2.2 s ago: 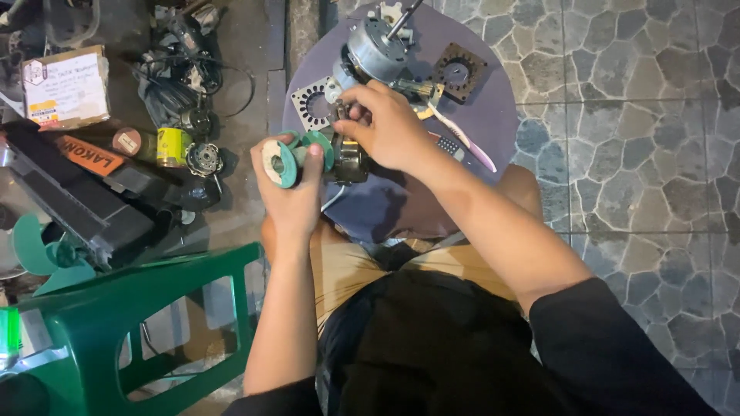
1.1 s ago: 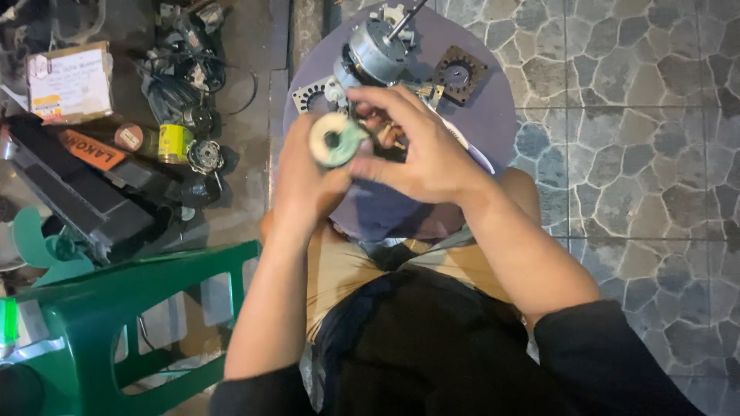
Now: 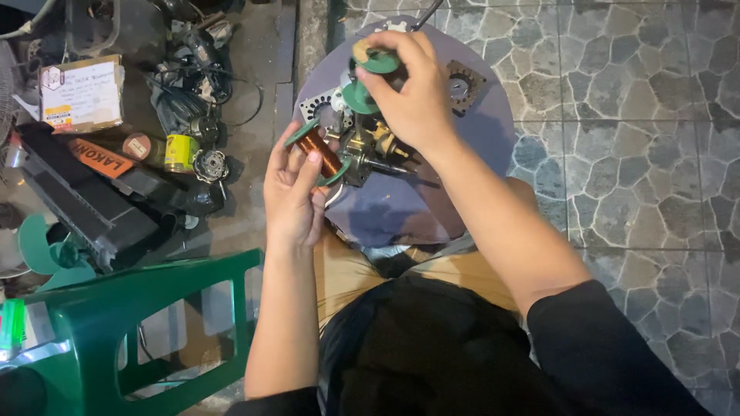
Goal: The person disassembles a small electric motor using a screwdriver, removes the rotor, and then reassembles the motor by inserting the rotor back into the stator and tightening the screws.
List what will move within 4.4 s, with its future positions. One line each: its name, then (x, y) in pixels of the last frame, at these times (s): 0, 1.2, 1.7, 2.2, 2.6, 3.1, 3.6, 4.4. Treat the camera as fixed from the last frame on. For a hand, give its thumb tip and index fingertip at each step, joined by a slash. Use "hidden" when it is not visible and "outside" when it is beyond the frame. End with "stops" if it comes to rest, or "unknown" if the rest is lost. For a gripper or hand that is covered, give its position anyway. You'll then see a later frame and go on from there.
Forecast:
empty green plastic spool: (370, 76) (425, 156) (437, 180) (444, 204) (446, 209) hidden hidden (410, 179)
green spool of copper wire: (319, 153) (359, 119) (361, 123) (365, 122) (373, 128) (372, 134) (382, 129) (403, 127)
small motor with brass-colored stator: (360, 159) (360, 159) (360, 159) (360, 159) (360, 159) (375, 170) (373, 163) hidden
left hand: (316, 160)/(297, 126) (356, 129)/(334, 93) (349, 131)/(338, 111) (349, 130)/(348, 126) (365, 146)/(362, 142) (375, 156)/(373, 154) (376, 147)/(373, 147) (394, 148)/(395, 145)
right hand: (365, 76)/(372, 44) (423, 143)/(422, 120) (436, 164)/(440, 142) (445, 191)/(447, 167) (446, 198)/(449, 174) (404, 170)/(398, 154) (398, 159)/(404, 163) (410, 193)/(411, 181)

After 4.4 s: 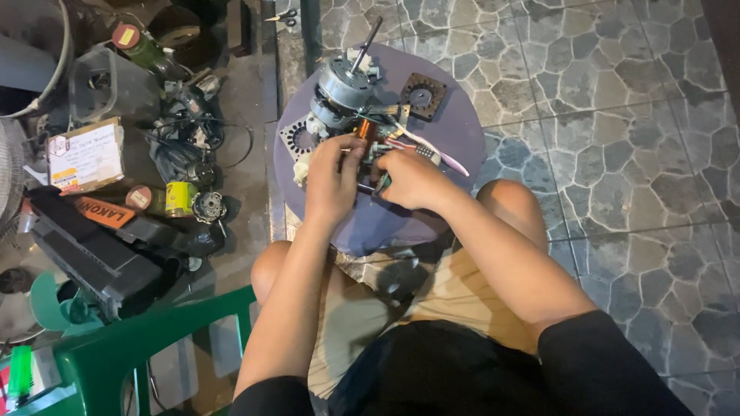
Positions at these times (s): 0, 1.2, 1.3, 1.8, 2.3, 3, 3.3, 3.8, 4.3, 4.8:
empty green plastic spool: (384, 181) (414, 157) (407, 170) (404, 171) (400, 171) (387, 197) (349, 192) (345, 201) (348, 200) (340, 191)
left hand: (361, 151)/(360, 148) (276, 112)/(268, 94) (277, 101)/(271, 87) (262, 121)/(247, 113) (339, 147)/(338, 140) (365, 189)/(368, 178) (348, 199)/(340, 180) (326, 196)/(338, 188) (332, 194)/(343, 178) (329, 185)/(322, 175)
right hand: (386, 193)/(386, 184) (412, 161)/(408, 119) (411, 176)/(398, 135) (380, 211)/(380, 190) (394, 174)/(386, 127) (387, 213)/(396, 177) (355, 198)/(345, 182) (365, 190)/(360, 173) (366, 178)/(365, 175) (358, 183)/(359, 163)

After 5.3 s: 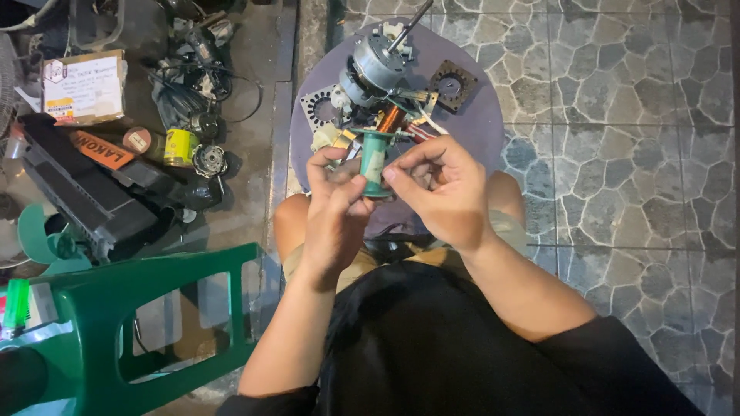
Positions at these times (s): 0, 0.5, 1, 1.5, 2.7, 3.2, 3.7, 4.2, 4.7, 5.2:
empty green plastic spool: (373, 164) (364, 163) (356, 156) (379, 151) (373, 183) (382, 183) (403, 158) (403, 171) (372, 157) (396, 179)
left hand: (354, 179)/(340, 151) (367, 174)/(366, 176) (327, 159)/(329, 143) (375, 182)/(347, 140) (344, 166)/(354, 140) (353, 166)/(353, 176) (367, 181)/(352, 152) (366, 172)/(357, 169) (335, 154)/(346, 164) (371, 170)/(358, 177)
right hand: (393, 170)/(407, 167) (388, 170)/(384, 164) (398, 163)/(397, 164) (383, 174)/(374, 171) (384, 182)/(382, 189) (383, 184)/(384, 151) (380, 184)/(384, 158) (378, 185)/(385, 161) (388, 181)/(396, 176) (399, 139)/(400, 140)

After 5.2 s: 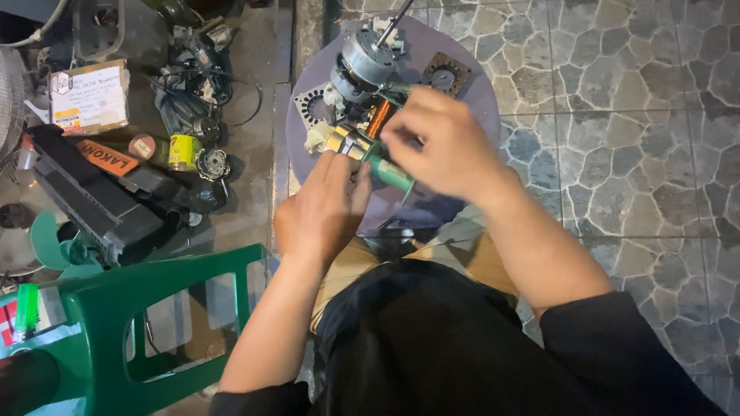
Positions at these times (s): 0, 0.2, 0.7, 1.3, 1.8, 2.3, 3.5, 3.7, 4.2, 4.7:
empty green plastic spool: (390, 174) (368, 144) (374, 137) (368, 137) (376, 158) (391, 132) (385, 192) (371, 179) (362, 167) (349, 163)
left hand: (365, 166)/(353, 173) (359, 158)/(357, 171) (354, 141)/(350, 151) (342, 144)/(341, 151) (355, 157)/(354, 162) (349, 137)/(365, 145) (366, 175)/(372, 171) (359, 166)/(363, 158) (353, 143)/(355, 147) (369, 158)/(356, 140)
right hand: (390, 134)/(391, 135) (362, 156)/(366, 157) (361, 162)/(362, 160) (370, 165)/(372, 160) (379, 185)/(388, 172) (376, 156)/(381, 141) (393, 165)/(381, 153) (389, 156)/(382, 149) (385, 151)/(387, 154) (379, 156)/(379, 155)

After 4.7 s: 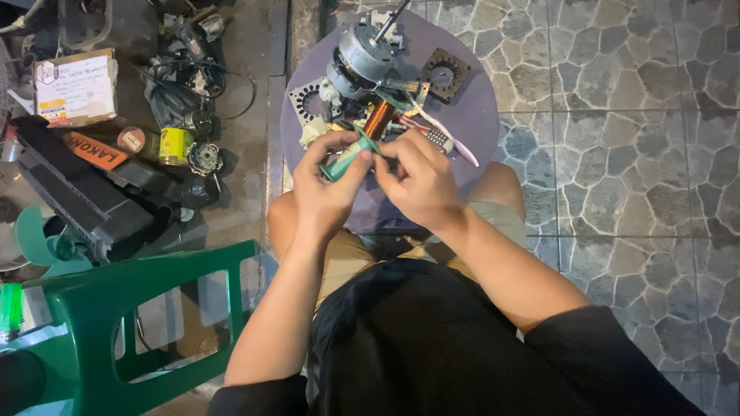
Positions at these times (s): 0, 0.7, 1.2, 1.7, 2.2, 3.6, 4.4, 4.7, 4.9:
empty green plastic spool: (348, 159) (339, 157) (333, 154) (343, 164) (330, 163) (324, 129) (311, 109) (343, 123) (346, 132)
left hand: (368, 154)/(355, 135) (365, 157)/(349, 137) (352, 153)/(339, 137) (361, 172)/(353, 152) (356, 168)/(342, 153) (341, 127)/(327, 113) (332, 101)/(316, 93) (358, 127)/(346, 112) (365, 143)/(357, 124)
right hand: (378, 152)/(379, 152) (372, 158)/(370, 152) (373, 163)/(360, 154) (381, 133)/(368, 138) (365, 153)/(359, 149) (367, 141)/(370, 139) (368, 133)/(369, 134) (380, 104)/(377, 100) (376, 91)/(373, 88)

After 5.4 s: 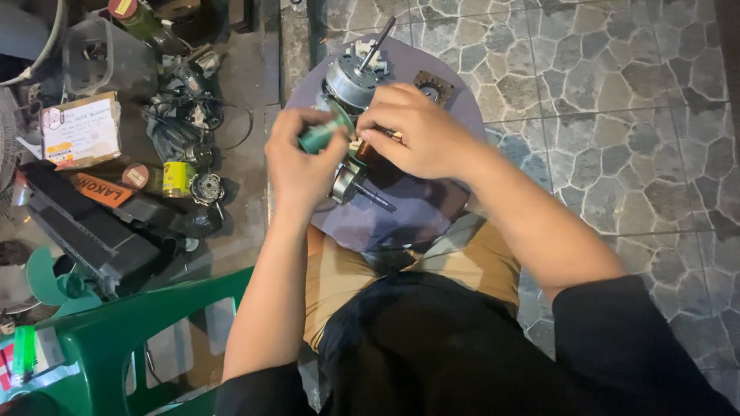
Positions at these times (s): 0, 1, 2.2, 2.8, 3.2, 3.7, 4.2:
empty green plastic spool: (324, 134) (344, 170) (340, 172) (335, 169) (338, 160) (329, 152) (349, 151)
left hand: (343, 132)/(328, 119) (368, 175)/(355, 156) (363, 177)/(348, 160) (360, 165)/(345, 155) (356, 155)/(344, 148) (347, 156)/(331, 134) (365, 166)/(355, 138)
right hand: (365, 134)/(364, 138) (372, 114)/(366, 112) (369, 112)/(362, 113) (363, 114)/(356, 120) (381, 153)/(373, 160) (381, 175)/(374, 172) (380, 128)/(374, 122)

